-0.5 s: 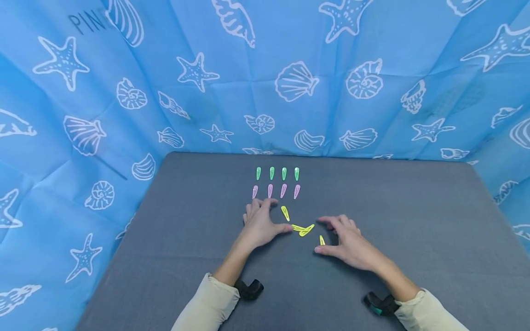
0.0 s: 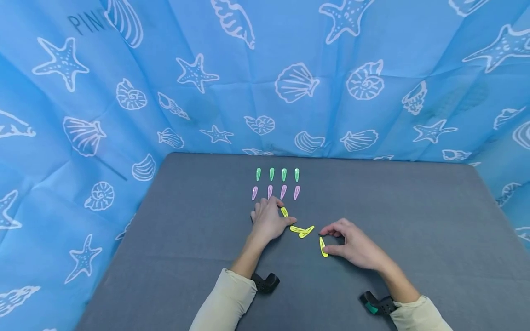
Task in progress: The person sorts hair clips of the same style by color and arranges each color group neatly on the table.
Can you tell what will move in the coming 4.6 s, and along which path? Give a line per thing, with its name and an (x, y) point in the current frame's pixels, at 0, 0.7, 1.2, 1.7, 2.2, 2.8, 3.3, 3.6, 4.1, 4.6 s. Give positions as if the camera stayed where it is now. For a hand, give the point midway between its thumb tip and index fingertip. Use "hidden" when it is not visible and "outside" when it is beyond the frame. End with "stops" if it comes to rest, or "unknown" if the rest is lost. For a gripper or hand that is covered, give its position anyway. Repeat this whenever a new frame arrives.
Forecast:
yellow hair clip: (285, 212) (283, 213) (269, 203) (246, 206) (240, 204) (249, 207) (252, 216) stops
yellow hair clip: (323, 246) (323, 246) (323, 246) (323, 246) (323, 246) (323, 246) (323, 245) (321, 244) (308, 237) (281, 225)
left hand: (295, 214) (288, 214) (273, 204) (251, 204) (245, 201) (255, 203) (259, 210) (260, 213) stops
right hand: (327, 242) (328, 245) (328, 244) (327, 244) (327, 244) (327, 244) (326, 243) (333, 247) (312, 239) (284, 221)

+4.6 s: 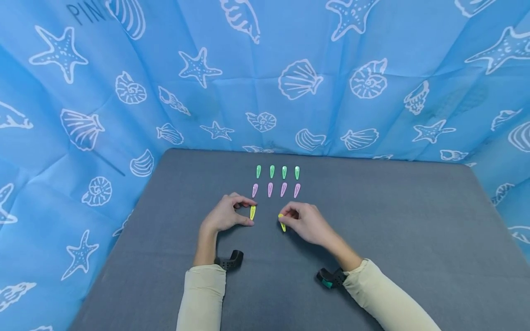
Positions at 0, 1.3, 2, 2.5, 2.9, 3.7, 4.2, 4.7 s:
yellow hair clip: (282, 222) (267, 214) stops
yellow hair clip: (298, 227) (298, 227) (298, 227) (299, 227) (297, 234) (293, 218) (281, 215) (281, 214)
right hand: (285, 219) (271, 204) (295, 220) (305, 231) (308, 235) (296, 216) (285, 212) (284, 206)

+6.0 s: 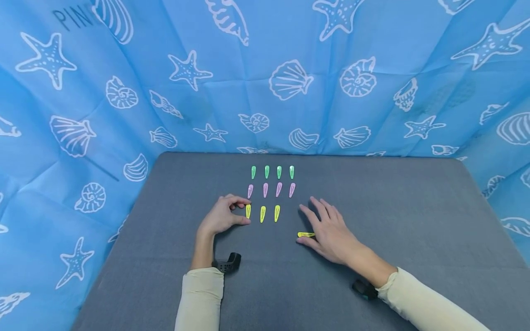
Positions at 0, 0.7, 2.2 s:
yellow hair clip: (306, 234) (301, 236) (292, 210)
right hand: (304, 223) (304, 234) (296, 207)

